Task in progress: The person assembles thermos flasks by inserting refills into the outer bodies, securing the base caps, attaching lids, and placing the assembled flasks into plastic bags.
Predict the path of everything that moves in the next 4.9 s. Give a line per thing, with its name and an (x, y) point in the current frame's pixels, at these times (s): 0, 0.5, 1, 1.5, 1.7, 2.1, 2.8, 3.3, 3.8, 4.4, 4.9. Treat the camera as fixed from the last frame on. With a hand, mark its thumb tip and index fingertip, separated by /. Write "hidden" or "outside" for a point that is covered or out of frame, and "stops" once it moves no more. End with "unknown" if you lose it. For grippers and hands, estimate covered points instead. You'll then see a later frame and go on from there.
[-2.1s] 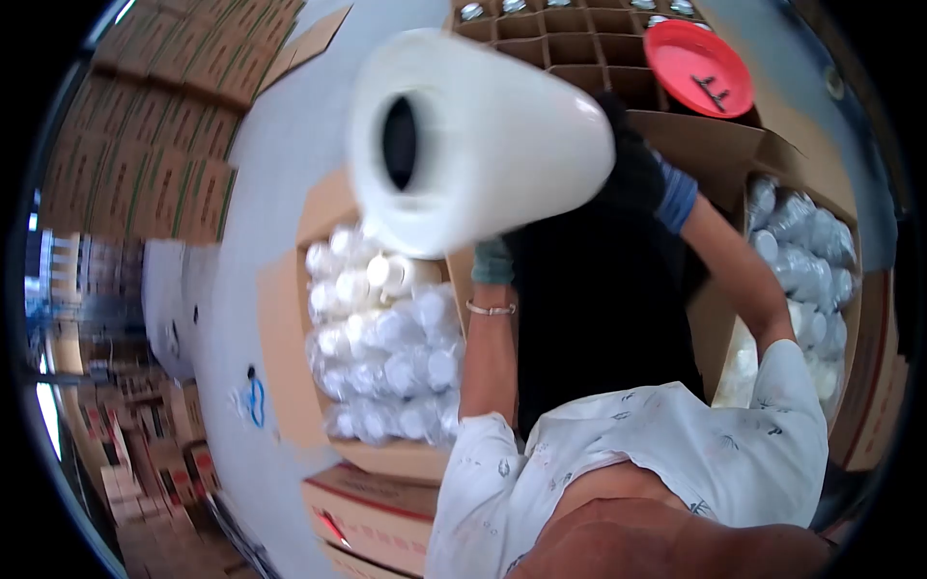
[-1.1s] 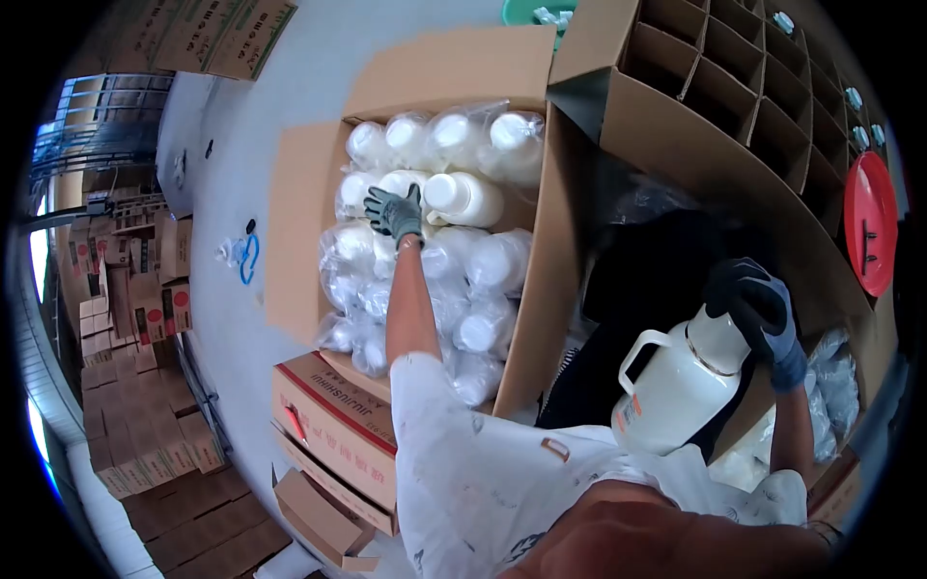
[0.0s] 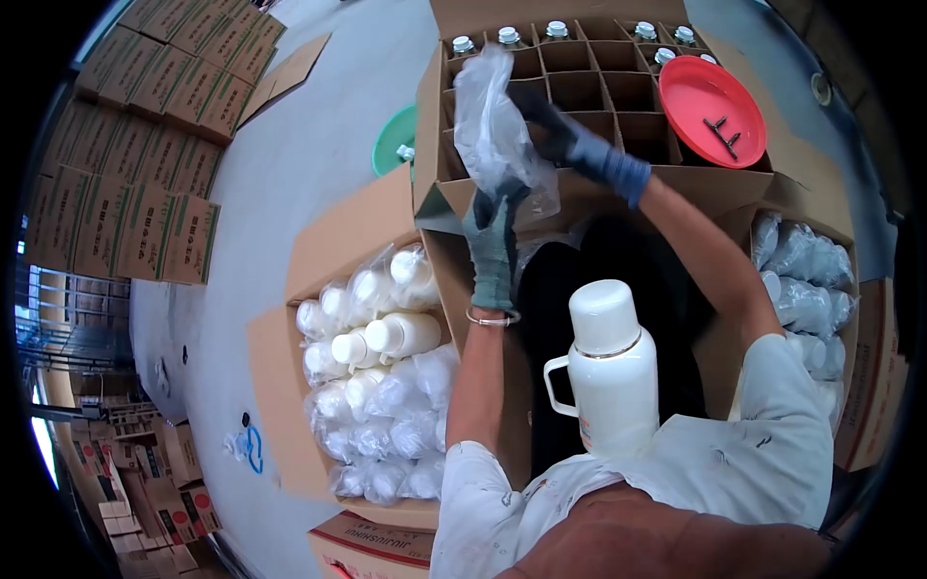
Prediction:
white thermos flask: (611, 376) (611, 376) (605, 386) (540, 409) (400, 363) (407, 319) (418, 323) stops
clear plastic bag: (495, 130) (559, 250) (606, 376) (539, 415) (399, 366) (405, 320) (418, 323) stops
white thermos flask: (410, 333) (410, 333) (410, 333) (410, 333) (410, 333) (410, 333) (398, 335) (364, 326) (598, 418) (598, 384) (614, 390)
white cup lid: (381, 336) (381, 336) (381, 336) (381, 336) (381, 336) (381, 336) (381, 336) (294, 292) (615, 406) (705, 126) (705, 126)
left hand: (510, 204)/(502, 186) (534, 325)/(534, 323) (553, 462)/(551, 438) (497, 437)/(493, 415) (411, 421)/(406, 407) (413, 350)/(409, 349) (390, 355)/(387, 355) (323, 379)/(311, 359) (606, 295)/(611, 268) (597, 294)/(611, 284) unknown
right hand: (530, 142)/(515, 97) (657, 268)/(658, 249) (681, 446)/(674, 439) (668, 452)/(658, 440) (543, 399)/(520, 385) (542, 343)/(520, 327) (526, 335)/(502, 322) (476, 332)/(447, 261) (653, 428)/(618, 345) (680, 219)/(680, 187) (627, 362)/(603, 296)

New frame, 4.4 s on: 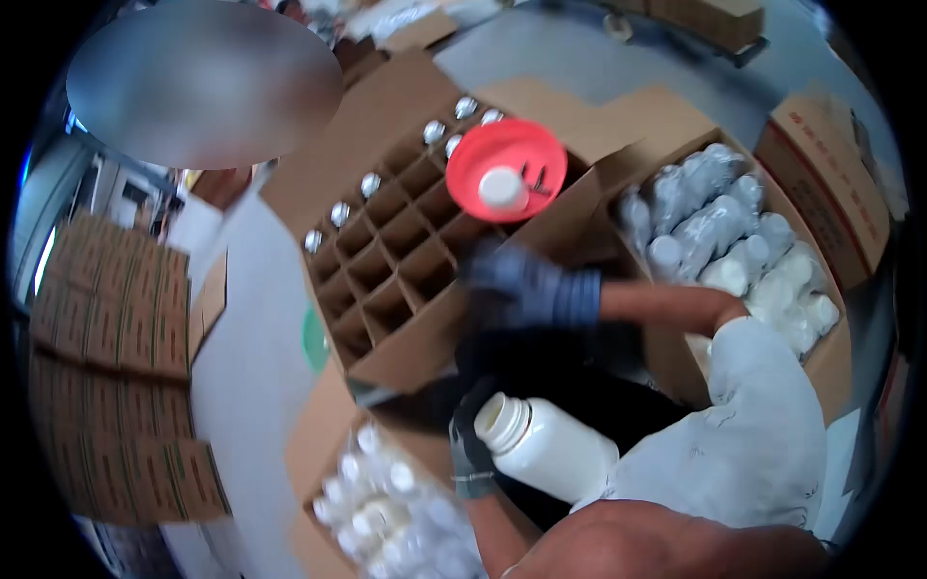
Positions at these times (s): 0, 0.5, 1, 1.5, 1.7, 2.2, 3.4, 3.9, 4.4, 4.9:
white thermos flask: (553, 449) (556, 444) (490, 406) (481, 386) (541, 437) (546, 424) (548, 439) (539, 434) stops
white round base cap: hidden hidden hidden (433, 354) (484, 454) (510, 408) (458, 416) (392, 327) (441, 221) (441, 221)
right hand: (492, 310)/(475, 288) (494, 449)/(455, 413) (518, 397)/(498, 382) (472, 388)/(448, 357) (516, 459)/(487, 440) (534, 438)/(498, 413) (478, 445)/(439, 433) (403, 343)/(367, 310) (364, 213)/(361, 191) (346, 183)/(336, 172)

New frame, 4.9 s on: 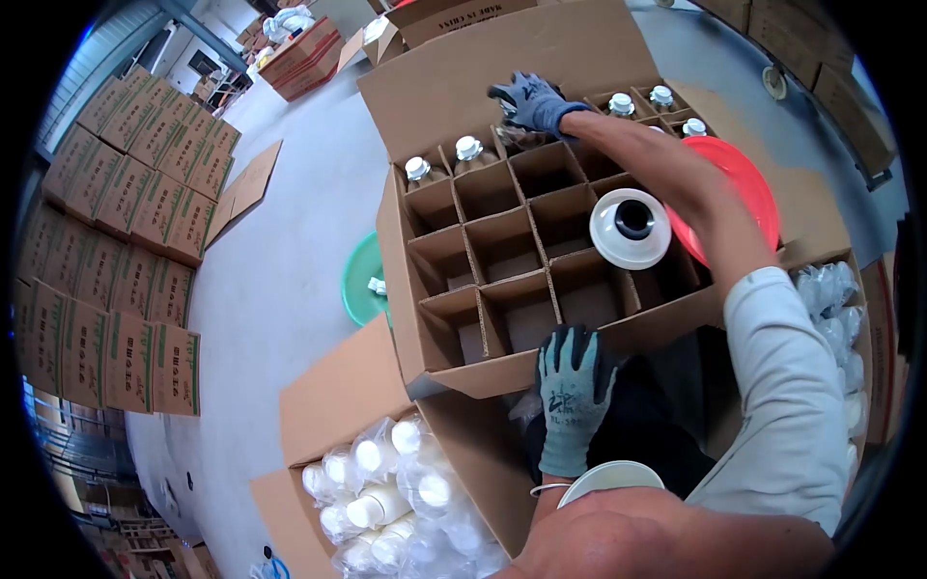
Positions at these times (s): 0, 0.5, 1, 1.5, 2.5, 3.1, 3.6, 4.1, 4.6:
white thermos flask: (611, 479) (611, 479) (609, 512) (574, 544) (593, 497) (650, 542) (659, 555) (659, 555) (672, 568)
white round base cap: (630, 227) (630, 227) (630, 227) (630, 227) (630, 227) (630, 227) (603, 319) (630, 495) (640, 531)
silver glass refill: (519, 127) (606, 455) (581, 563) (669, 558) (626, 495) (643, 525) (653, 545) (653, 545) hidden
left hand: (607, 366)/(594, 327) (491, 453)/(546, 390) (577, 563)/(546, 526) outside/(566, 554) (577, 474)/(576, 452) (648, 507)/(628, 497) (571, 474)/(542, 418) (637, 549)/(634, 509) (649, 567)/(643, 538)
right hand: (509, 113)/(499, 93) (653, 479)/(665, 445) (711, 549)/(722, 516) outside/(668, 577) outside/(610, 557) (699, 448)/(696, 436) (649, 357)/(633, 327) (662, 446)/(648, 429) (624, 540)/(609, 522)

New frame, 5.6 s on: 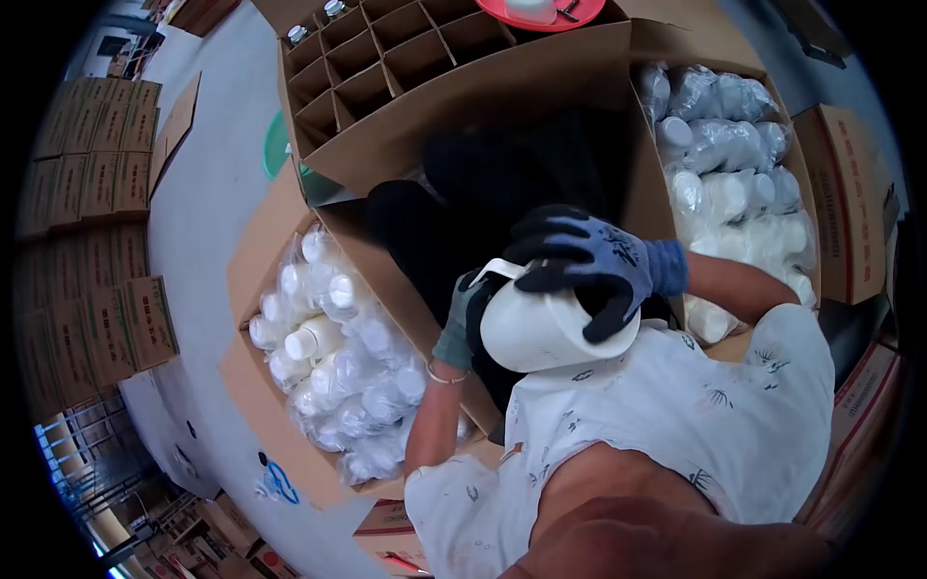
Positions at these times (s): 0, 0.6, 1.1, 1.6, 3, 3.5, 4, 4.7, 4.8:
white thermos flask: (547, 321) (543, 228) (530, 219) (511, 223) (515, 232) (512, 221) (453, 201) (448, 259) (459, 238)
white round base cap: (597, 304) (594, 169) (584, 156) (562, 148) (576, 159) (572, 165) (493, 141) (464, 149) (481, 167)
left hand: (499, 292)/(505, 278) (450, 230)/(455, 211) (454, 198)/(456, 172) (449, 204)/(460, 178) (430, 198)/(447, 190) (428, 203)/(433, 180) (355, 220)/(362, 196) (368, 231)/(381, 212) (372, 209)/(386, 192)
right hand: (584, 325)/(531, 265) (611, 188)/(562, 109) (584, 174)/(530, 112) (607, 206)/(525, 111) (612, 283)/(533, 195) (579, 251)/(518, 136) (442, 122)/(408, 91) (487, 316)/(341, 252) (491, 264)/(391, 169)

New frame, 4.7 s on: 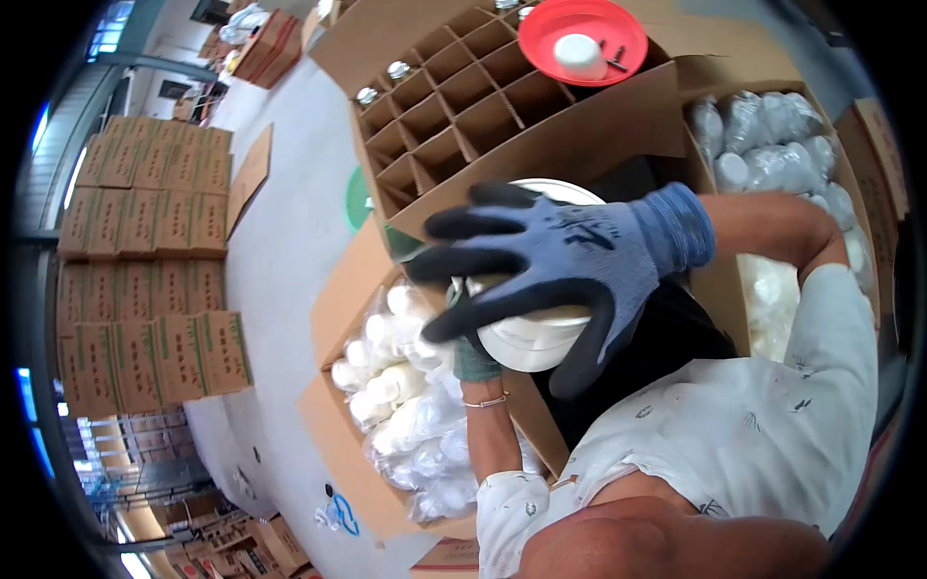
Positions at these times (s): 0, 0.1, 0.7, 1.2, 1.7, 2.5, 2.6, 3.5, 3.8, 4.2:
white thermos flask: (529, 321) (537, 303) (479, 255) (416, 192) (438, 248) (596, 341) (593, 334) stops
white cup lid: (579, 55) (579, 55) (564, 111) (539, 195) (543, 239) (547, 284) stops
white round base cap: (539, 246) (554, 256) (490, 199) (350, 176) (366, 266) hidden hidden hidden hidden hidden
clear plastic bag: hidden hidden hidden hidden hidden hidden hidden (406, 259) (405, 167) (478, 215)
left hand: (455, 294)/(466, 275) (459, 275)/(470, 259) (415, 272)/(426, 259) (476, 231)/(461, 209) (517, 246)/(468, 223) (504, 374)/(481, 351) (431, 358)/(408, 350) (291, 259)/(289, 227) (423, 232)/(394, 219) (440, 288)/(460, 274)
right hand: (560, 378)/(445, 331) (564, 334)/(481, 262) (546, 83)/(529, 46) (562, 222)/(523, 175) (552, 244)/(516, 182) (539, 298)/(516, 255) (523, 269)/(506, 243) (336, 177)/(350, 187) (396, 115)/(384, 121) (525, 168)/(508, 139)

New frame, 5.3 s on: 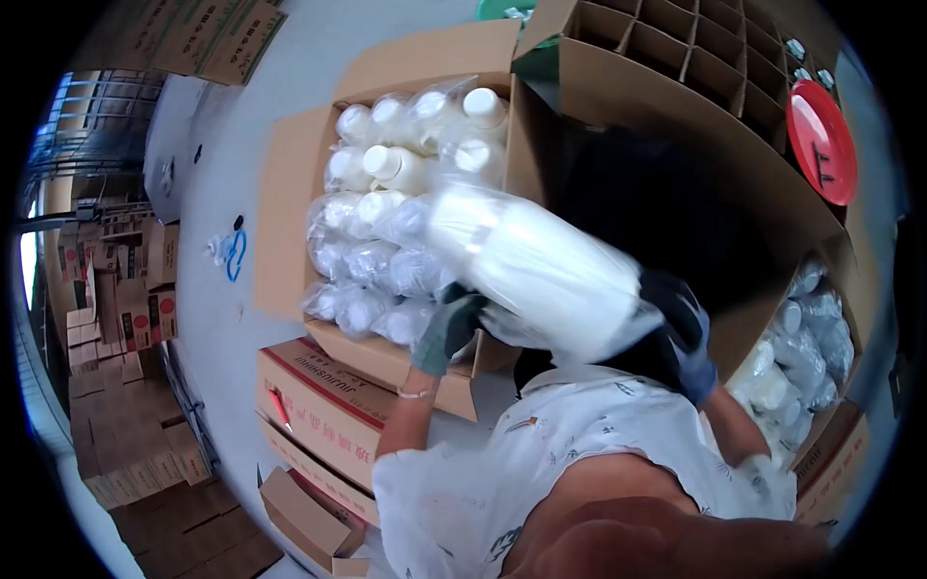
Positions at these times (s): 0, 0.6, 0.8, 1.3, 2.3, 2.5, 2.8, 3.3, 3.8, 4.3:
white thermos flask: (543, 275) (414, 156) (425, 159) stops
white cup lid: (463, 224) (403, 148) (422, 156) stops
clear plastic bag: (536, 272) (414, 156) (425, 159) stops
white thermos flask: (400, 168) (400, 168) (400, 168) (378, 177) (670, 322) (664, 301) (695, 309) (738, 211) (732, 191) (694, 195)
white cup lid: (380, 161) (380, 161) (380, 161) (376, 172) (797, 230) (843, 138) (840, 158) (861, 180) stops
left hand: (478, 290)/(482, 277) (432, 175)/(429, 179) (383, 165)/(382, 172) (388, 189)/(383, 192) (645, 231)/(664, 204) (678, 238)/(704, 211) (719, 295)/(747, 223) (696, 227)/(671, 183) (632, 179)/(635, 148) (628, 222)/(630, 181)
right hand: (648, 325)/(644, 294) (600, 190)/(589, 160) (598, 184)/(588, 156) (600, 188)/(594, 158) (797, 253)/(779, 161) (834, 137)/(857, 123) (810, 155)/(833, 138) (815, 241)/(787, 211) (822, 202)/(806, 179) (767, 309)/(787, 262)

